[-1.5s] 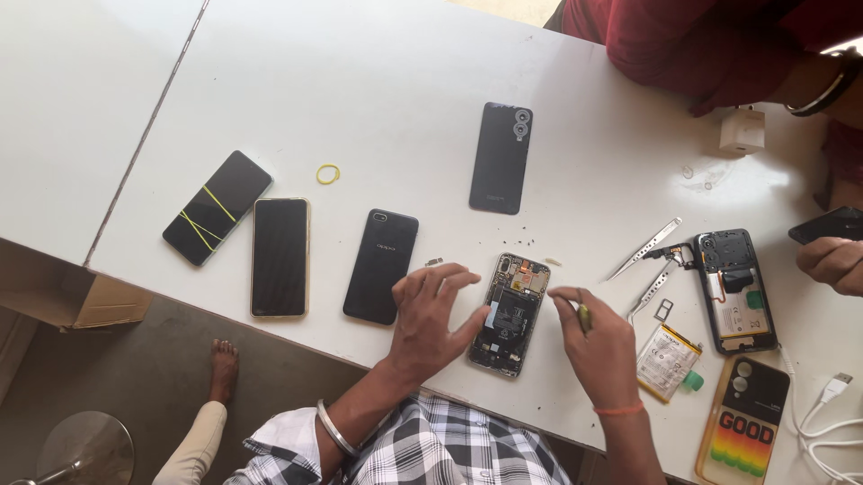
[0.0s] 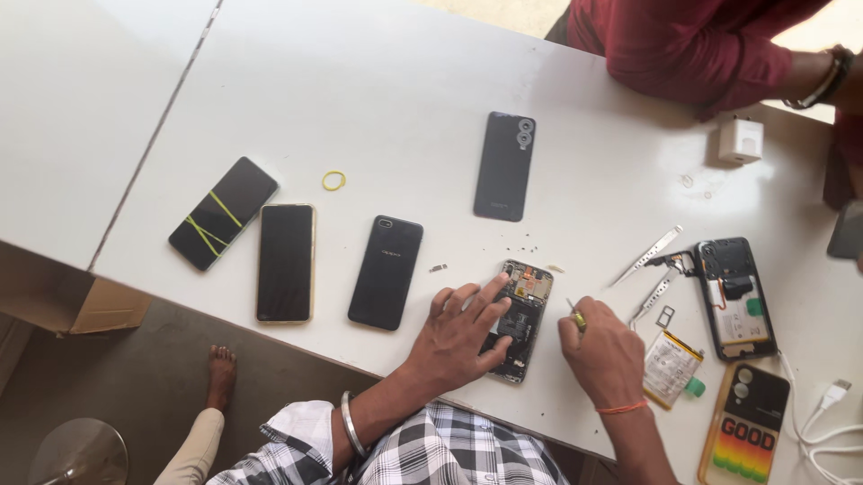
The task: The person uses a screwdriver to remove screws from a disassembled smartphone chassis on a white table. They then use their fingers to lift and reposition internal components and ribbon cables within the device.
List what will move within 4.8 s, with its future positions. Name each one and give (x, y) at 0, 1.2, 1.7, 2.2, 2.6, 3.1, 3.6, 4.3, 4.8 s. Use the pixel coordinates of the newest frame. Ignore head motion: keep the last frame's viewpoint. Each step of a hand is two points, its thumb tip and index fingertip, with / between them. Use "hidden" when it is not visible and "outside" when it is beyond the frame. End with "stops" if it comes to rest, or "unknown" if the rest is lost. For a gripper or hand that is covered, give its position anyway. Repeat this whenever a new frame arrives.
yellow-green precision screwdriver: (577, 318) (555, 323) stops
black plastic motherboard cover: (673, 260) (673, 260) (674, 263) (608, 335) (549, 328) (526, 325) (529, 301) (530, 272) (524, 268)
left hand: (506, 344)/(506, 303) (477, 302)/(465, 258) (466, 312)/(453, 272) (560, 333)/(564, 312) (530, 349)/(526, 332) (505, 318)/(514, 306) (500, 303)/(496, 278) (502, 279)/(509, 254) (492, 275)/(505, 251)
right hand: (571, 315)/(581, 322) (643, 357)/(654, 348) (669, 273)/(678, 250) (606, 325)/(617, 340) (550, 332)/(549, 306) (539, 330)/(547, 312) (538, 310)/(547, 287) (531, 280)/(535, 261) (531, 279)/(535, 258)

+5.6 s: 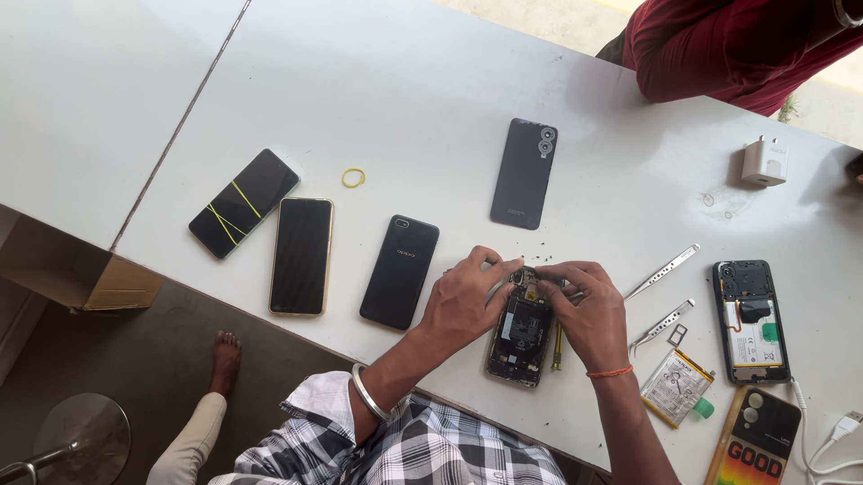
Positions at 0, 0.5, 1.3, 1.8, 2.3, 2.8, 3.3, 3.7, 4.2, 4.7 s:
left hand: (511, 287)/(519, 262) (509, 289)/(517, 268) (513, 301)/(513, 273) (510, 305)/(512, 283) (517, 294)/(515, 277) (515, 294)/(523, 276) (514, 297)/(516, 288) (524, 297)/(524, 267) (523, 294)/(520, 267) (516, 288)/(522, 267)
right hand: (541, 284)/(539, 271) (545, 280)/(540, 269) (530, 288)/(537, 276) (528, 287)/(539, 275) (545, 301)/(552, 280) (544, 313)/(537, 282) (533, 312)/(535, 283) (545, 285)/(546, 268) (543, 279)/(542, 265) (545, 277)/(543, 268)

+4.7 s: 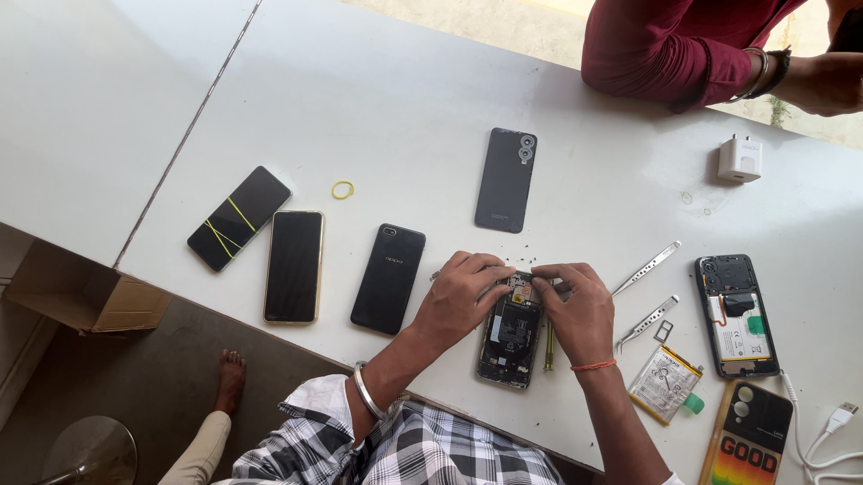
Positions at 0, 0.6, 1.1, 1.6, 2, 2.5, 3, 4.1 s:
yellow-green precision screwdriver: (550, 339) (550, 339) (550, 339) (550, 339) (561, 331) (608, 362) (636, 363) (668, 419)
left hand: (507, 292)/(512, 272) (509, 296)/(505, 272) (505, 301)/(494, 285) (502, 297)/(522, 279) (500, 299)/(533, 286) (534, 257)/(528, 254) (547, 275)/(544, 276) (548, 335)/(532, 310)
right hand: (537, 282)/(534, 273) (523, 284)/(534, 278) (532, 324)/(530, 283) (558, 317)/(559, 293) (557, 348)/(575, 324) (601, 351)/(612, 352) (619, 345)/(622, 331) (677, 370)/(700, 365)

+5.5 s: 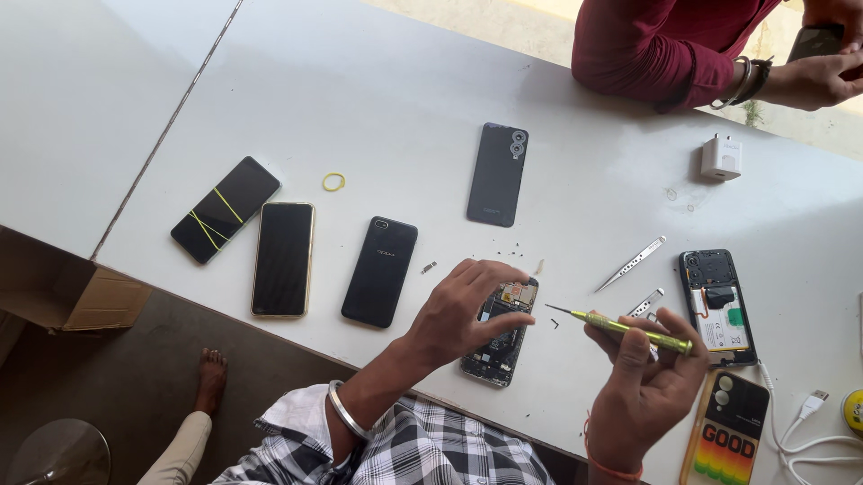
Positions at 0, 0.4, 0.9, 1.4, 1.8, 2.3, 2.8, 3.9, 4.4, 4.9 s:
yellow-green precision screwdriver: (620, 329) (583, 287) (578, 284) (561, 281) (547, 282) (544, 283) hidden (549, 284) (580, 274) (564, 299)
tiny screw: (546, 304) (538, 285) hidden hidden hidden hidden hidden hidden hidden hidden
left hand: (529, 325)/(521, 281) (527, 332)/(529, 287) (526, 335)/(528, 290) (525, 334)/(528, 287) (526, 335)/(529, 290) (529, 334)/(530, 288) (529, 334)/(530, 290) (528, 334)/(531, 290) (501, 258)/(504, 247) (500, 258)/(502, 262)
right hand: (638, 332)/(662, 317) (584, 285)/(603, 269) (575, 282)/(593, 273) (549, 277)/(576, 280) (542, 294)/(554, 267) (544, 286)/(561, 275) (548, 292)/(573, 280) (546, 297)/(561, 281) (571, 283)/(594, 283) (563, 312)/(565, 303)

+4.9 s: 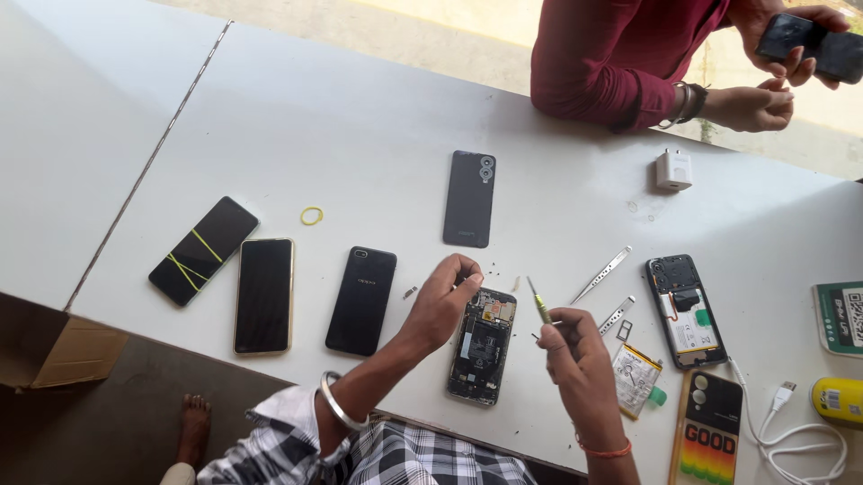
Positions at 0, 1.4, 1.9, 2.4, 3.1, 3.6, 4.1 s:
yellow-green precision screwdriver: (543, 313) (528, 343) (539, 333) (563, 314) (521, 281) stops
left hand: (479, 278)/(482, 282) (483, 288)/(493, 292) (479, 284)/(493, 286) (464, 318)/(465, 293) (481, 325)/(477, 298) stops
right hand: (544, 326)/(545, 317) (524, 343)/(542, 339) (543, 344)/(554, 337) (569, 314)/(581, 297) (511, 282)/(527, 256) stops

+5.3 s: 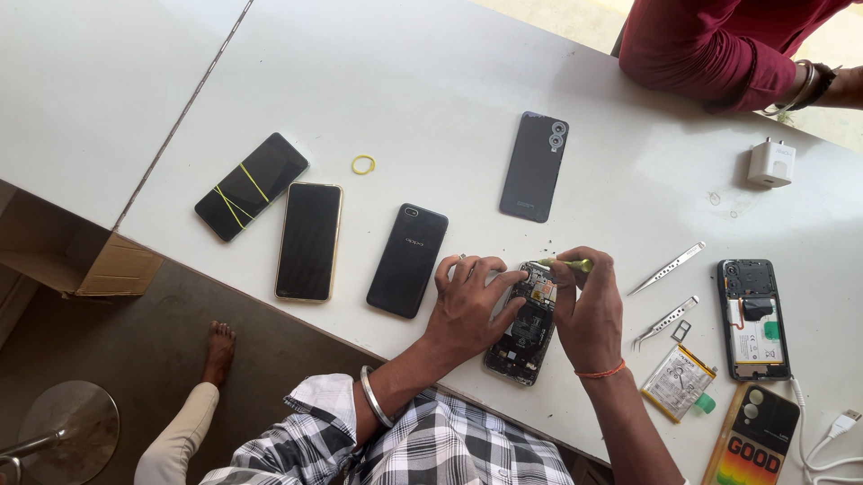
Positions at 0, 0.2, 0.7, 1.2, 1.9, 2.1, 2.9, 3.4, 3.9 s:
yellow-green precision screwdriver: (564, 264) (568, 264) (550, 263) (541, 260) (546, 252) (547, 251) (559, 256) stops
right hand: (555, 266)/(573, 258) (560, 266)/(577, 258) (538, 267)/(533, 258) (532, 266)/(535, 263) (529, 265)/(534, 264) (529, 265)/(532, 261) (573, 253)/(585, 240) (563, 256)/(574, 242) (564, 255)/(578, 243)

